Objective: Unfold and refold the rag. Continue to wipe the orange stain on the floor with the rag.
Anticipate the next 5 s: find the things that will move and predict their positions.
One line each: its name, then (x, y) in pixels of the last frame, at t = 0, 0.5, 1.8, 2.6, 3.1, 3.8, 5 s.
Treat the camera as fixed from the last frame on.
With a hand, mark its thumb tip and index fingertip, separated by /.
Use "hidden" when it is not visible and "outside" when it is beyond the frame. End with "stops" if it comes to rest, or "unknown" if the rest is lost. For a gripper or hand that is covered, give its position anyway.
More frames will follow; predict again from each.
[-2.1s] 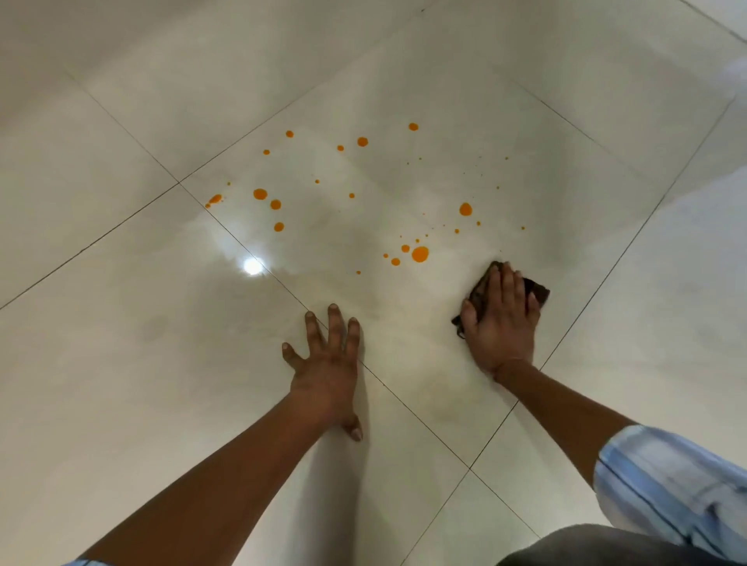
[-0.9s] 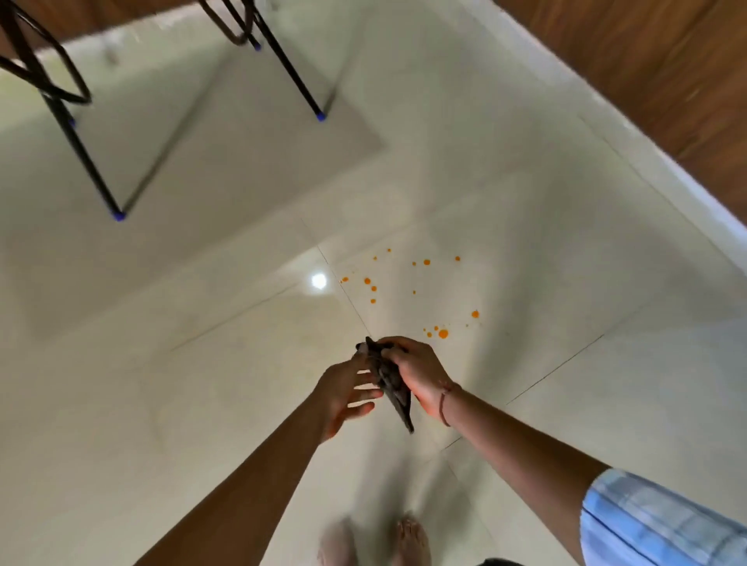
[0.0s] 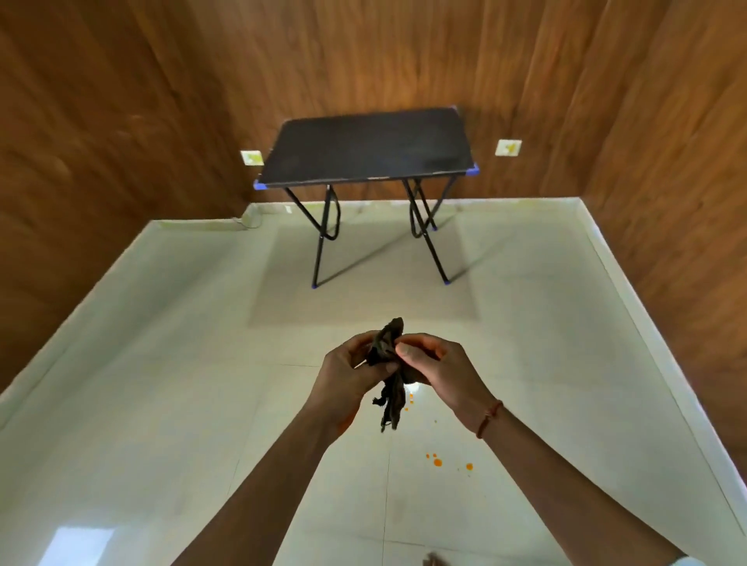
dark brown rag: (392, 368) (384, 545) (527, 488) (494, 439) (487, 448) (497, 475) (433, 464)
left hand: (393, 369)/(394, 338) (363, 555)/(353, 481) (516, 465)/(474, 457) (490, 439)/(490, 432) (449, 484)/(440, 466) (442, 495)/(432, 477) (400, 470)/(386, 457)
right hand: (395, 348)/(391, 347) (380, 546)/(369, 538) (539, 468)/(528, 416) (502, 444)/(500, 442) (489, 466)/(488, 462) (483, 479)/(482, 463) (420, 472)/(417, 456)

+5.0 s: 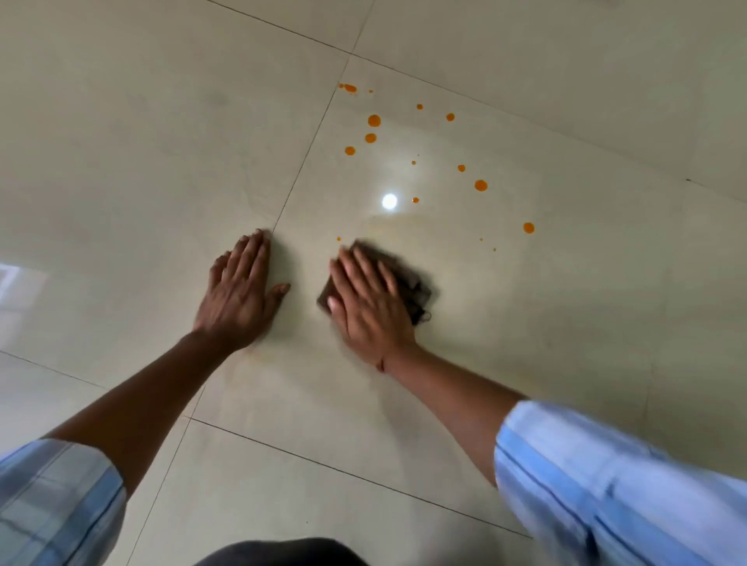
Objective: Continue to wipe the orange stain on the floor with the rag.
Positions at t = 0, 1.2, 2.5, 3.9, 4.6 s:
dark brown rag: (376, 288) (378, 254) (313, 345) (528, 231) (518, 273)
left hand: (285, 280)/(261, 240) (273, 279)/(261, 243) (196, 339)/(174, 307) (426, 276)/(434, 235) (412, 271)/(405, 228)
right hand: (337, 296)/(342, 262) (339, 261)/(347, 226) (272, 382)/(267, 338) (494, 220)/(509, 197) (479, 260)/(497, 235)

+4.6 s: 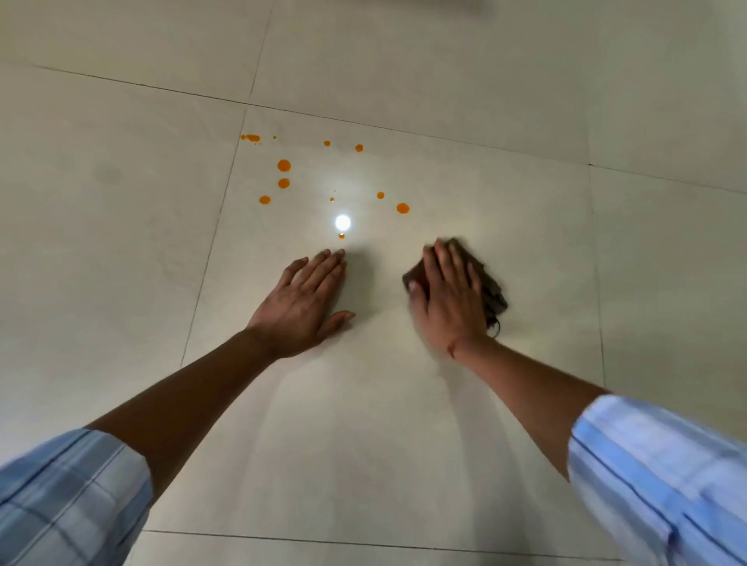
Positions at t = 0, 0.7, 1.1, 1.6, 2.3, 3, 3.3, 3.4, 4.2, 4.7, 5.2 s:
dark brown rag: (455, 287) (427, 200) (393, 223) (348, 209) (296, 206) (248, 156) (277, 148) (293, 148) (396, 206) (426, 258) (303, 290)
left hand: (350, 310)/(336, 266) (295, 294)/(273, 245) (295, 292)/(272, 245) (258, 246)/(224, 204) (238, 242)/(222, 209) (236, 244)/(222, 210) (235, 242)/(220, 207) (235, 242)/(223, 207) (251, 242)/(252, 211) (269, 243)/(257, 215) (205, 283)/(187, 254)
right hand: (415, 283)/(429, 253) (386, 188)/(411, 169) (356, 225)/(367, 199) (310, 215)/(323, 187) (264, 229)/(257, 199) (216, 178)/(208, 154) (243, 169)/(240, 143) (267, 171)/(259, 147) (359, 213)/(367, 183) (391, 262)/(402, 227) (265, 313)/(264, 271)

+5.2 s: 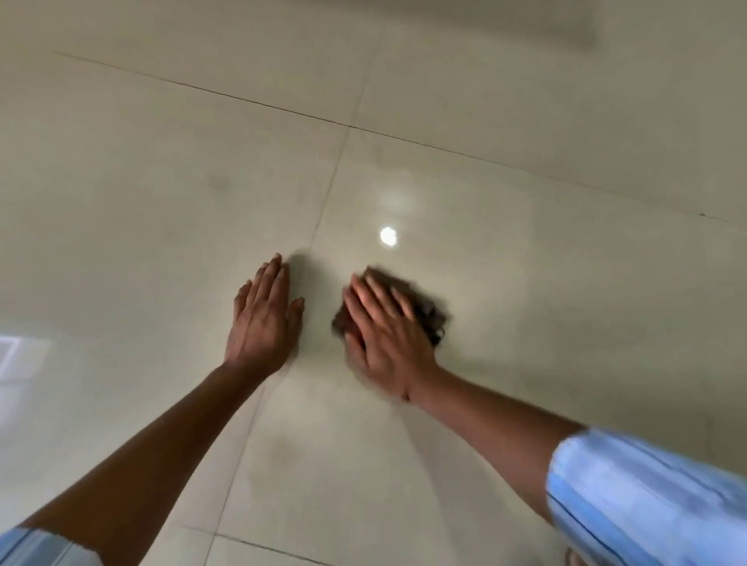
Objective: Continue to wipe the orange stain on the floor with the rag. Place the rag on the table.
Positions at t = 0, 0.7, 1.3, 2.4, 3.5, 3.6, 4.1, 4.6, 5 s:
dark brown rag: (389, 316) (337, 216) (281, 298) (308, 336) (548, 274) (533, 217) (483, 287) (413, 305) hidden
left hand: (301, 300)/(282, 267) (188, 336)/(175, 306) (189, 338)/(177, 308) (150, 443)/(116, 417) (359, 307)/(345, 270) (361, 305)/(346, 269) (360, 306)/(348, 270) (355, 247)/(368, 260) unknown
right hand: (351, 335)/(352, 292) (296, 226)/(307, 195) (249, 337)/(234, 300) (275, 369)/(270, 324) (508, 272)/(525, 244) (496, 203)/(519, 184) (442, 295)/(455, 257) (410, 252)/(400, 272) unknown

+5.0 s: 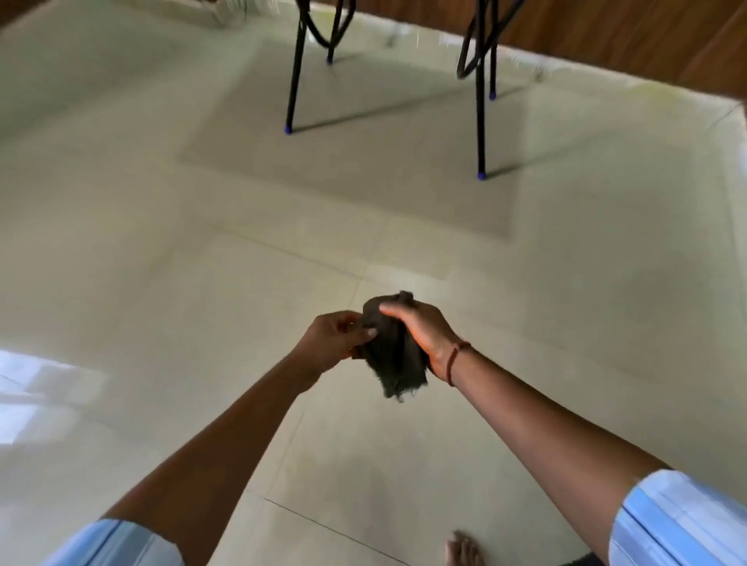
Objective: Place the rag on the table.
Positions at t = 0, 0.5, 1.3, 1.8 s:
dark brown rag: (393, 344) hidden outside outside

